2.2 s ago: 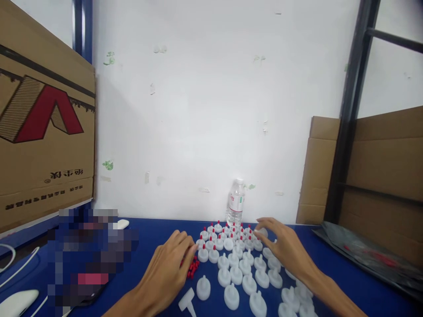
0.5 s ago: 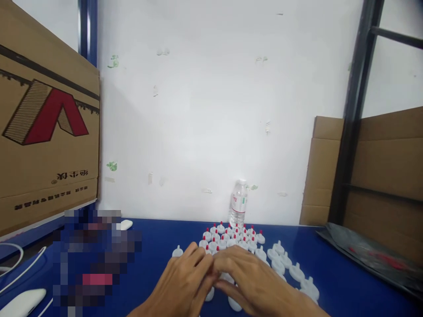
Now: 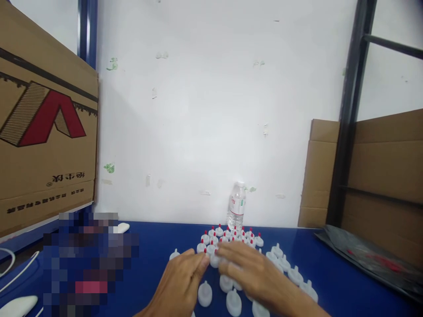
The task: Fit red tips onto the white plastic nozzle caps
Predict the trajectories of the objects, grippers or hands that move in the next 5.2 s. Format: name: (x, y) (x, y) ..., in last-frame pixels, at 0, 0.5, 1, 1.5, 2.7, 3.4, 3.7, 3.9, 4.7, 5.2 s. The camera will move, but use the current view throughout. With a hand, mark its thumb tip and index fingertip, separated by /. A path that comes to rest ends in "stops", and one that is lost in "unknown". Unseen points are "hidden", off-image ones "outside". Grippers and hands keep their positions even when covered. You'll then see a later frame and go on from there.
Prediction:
white plastic nozzle cap: (215, 260) (260, 240) (262, 246) hidden hidden hidden hidden hidden hidden hidden
left hand: (203, 257)/(200, 283) (194, 250)/(197, 256) (193, 256)/(198, 261) (192, 259)/(198, 266) (201, 240)/(191, 266) (194, 256)/(199, 259) (195, 259)/(202, 265) (194, 256)/(202, 258) (200, 250)/(194, 275) (193, 254)/(201, 254)
right hand: (230, 265)/(221, 264) (260, 232)/(257, 236) (261, 244)/(260, 246) (253, 233)/(259, 248) (251, 238)/(243, 239) (257, 228)/(257, 239) (249, 240)/(250, 246) (249, 238)/(248, 235) (244, 244)/(237, 235) (248, 236)/(256, 254)

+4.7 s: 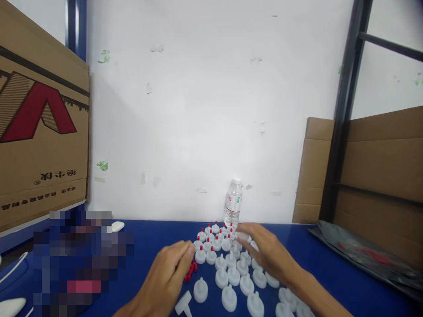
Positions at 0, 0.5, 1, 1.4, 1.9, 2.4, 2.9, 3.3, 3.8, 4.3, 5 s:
white plastic nozzle cap: (243, 238) (248, 244) hidden hidden hidden hidden hidden hidden hidden hidden hidden
white plastic nozzle cap: hidden hidden hidden (247, 237) (248, 230) (214, 280) (247, 232) (249, 237) hidden hidden hidden
white plastic nozzle cap: hidden hidden hidden hidden hidden (245, 232) (246, 233) (247, 234) (247, 234) (227, 247) (258, 239)
left hand: (195, 248)/(189, 273) (188, 252)/(196, 252) (192, 256)/(197, 263) (189, 257)/(196, 264) (191, 250)/(197, 256) (203, 273)/(205, 279) (192, 246)/(187, 258) (187, 251)/(197, 250) (190, 255)/(196, 260) (203, 264)/(204, 259) (191, 244)/(187, 258)
right hand: (239, 242)/(233, 232) (243, 233)/(252, 250) (248, 227)/(250, 238) (247, 229)/(250, 247) (246, 227)/(245, 231) (210, 302)/(203, 288) (250, 224)/(247, 227) (248, 230)/(249, 243) (244, 227)/(246, 239) (226, 256)/(224, 248) (256, 218)/(250, 217)

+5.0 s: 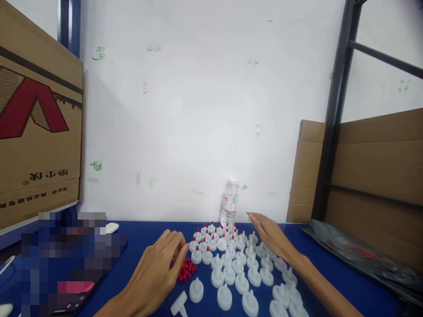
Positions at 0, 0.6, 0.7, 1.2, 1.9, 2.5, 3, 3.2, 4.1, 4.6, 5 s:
white plastic nozzle cap: hidden hidden hidden hidden (232, 243) (208, 273) (239, 237) (237, 236) (240, 242) hidden hidden
white plastic nozzle cap: hidden hidden hidden hidden hidden hidden hidden hidden hidden (235, 230) (206, 266)
left hand: (187, 244)/(182, 259) (187, 256)/(192, 260) (186, 257)/(192, 260) (188, 252)/(190, 260) (186, 250)/(190, 260) (202, 269)/(200, 275) (181, 238)/(176, 260) (183, 243)/(183, 251) (182, 256)/(191, 256) (186, 248)/(193, 248) (197, 265)/(194, 282)
right hand: (251, 218)/(245, 217) (245, 224)/(238, 225) (238, 233)/(229, 232) (225, 252)/(215, 248) (232, 239)/(224, 239) (208, 282)/(198, 272) (235, 235)/(230, 233) (235, 236)/(232, 234) (243, 237)/(232, 235) (234, 232)/(233, 229) (201, 281)/(199, 281)

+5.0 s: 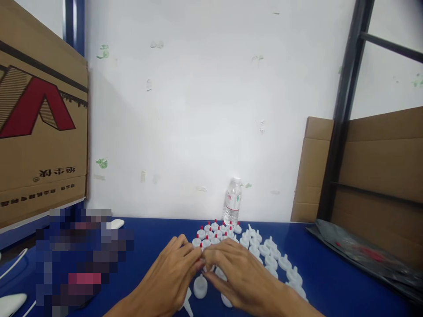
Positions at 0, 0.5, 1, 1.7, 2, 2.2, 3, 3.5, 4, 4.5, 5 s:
white plastic nozzle cap: (211, 262) (238, 228) (239, 234) hidden hidden hidden hidden hidden hidden hidden hidden
white plastic nozzle cap: hidden hidden hidden hidden hidden hidden hidden (238, 231) (229, 235) (209, 262) (225, 234)
left hand: (201, 261)/(199, 278) (191, 243)/(189, 259) (191, 252)/(200, 253) (188, 255)/(198, 253) (191, 246)/(196, 248) (196, 250)/(198, 251) (194, 249)/(196, 259) (188, 255)/(198, 250) (193, 248)/(199, 250) (200, 261)/(200, 275) (193, 247)/(192, 259)
right hand: (206, 278)/(204, 277) (240, 221)/(238, 228) (236, 225)/(243, 240) (238, 223)/(237, 232) (238, 221)/(235, 223) (229, 232)/(229, 229) (242, 221)/(237, 225) (238, 223)/(233, 228) (226, 241)/(225, 235) (212, 272)/(210, 278) (230, 241)/(221, 232)

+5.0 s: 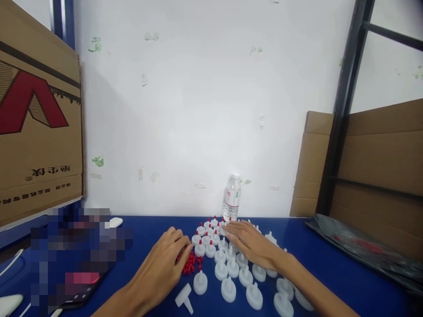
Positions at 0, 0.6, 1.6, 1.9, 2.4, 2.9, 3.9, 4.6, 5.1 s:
white plastic nozzle cap: hidden hidden (204, 249) (202, 248) (216, 233) (229, 226) hidden hidden hidden
white plastic nozzle cap: hidden hidden hidden hidden hidden hidden (230, 228) (206, 248) (221, 220)
left hand: (191, 244)/(191, 256) (189, 246)/(195, 249) (206, 235)/(195, 262) (199, 237)/(194, 261) (191, 229)/(182, 255) (189, 241)/(195, 246) (190, 251)/(198, 249) (195, 248)/(197, 241) (183, 234)/(185, 253)
right hand: (229, 237)/(220, 228) (231, 234)/(224, 226) (214, 248)/(206, 258) (211, 249)/(203, 255) (222, 234)/(211, 235) (231, 228)/(224, 223) (231, 221)/(226, 222) (210, 247)/(200, 245) (218, 221)/(211, 224)

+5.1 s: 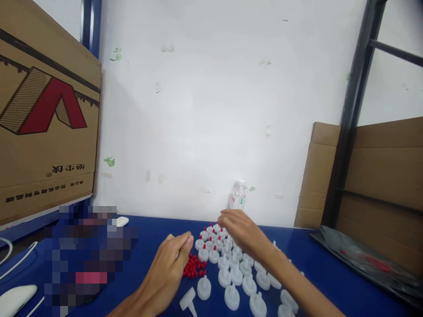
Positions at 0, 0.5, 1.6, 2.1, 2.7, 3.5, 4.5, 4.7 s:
white plastic nozzle cap: hidden hidden (227, 237) (213, 244) (232, 224) (228, 236) hidden hidden
left hand: (190, 238)/(190, 257) (192, 250)/(196, 256) (190, 255)/(198, 254) (198, 248)/(199, 246) (195, 244)/(192, 260) (195, 250)/(202, 254) (191, 255)/(199, 255) (189, 257)/(198, 257)
right hand: (223, 227)/(216, 230) (242, 233)/(229, 223) (226, 231)/(220, 230) (214, 246)/(210, 244) (232, 222)/(226, 220) (231, 238)/(222, 231) (231, 238)/(223, 236) (229, 237)/(226, 241)

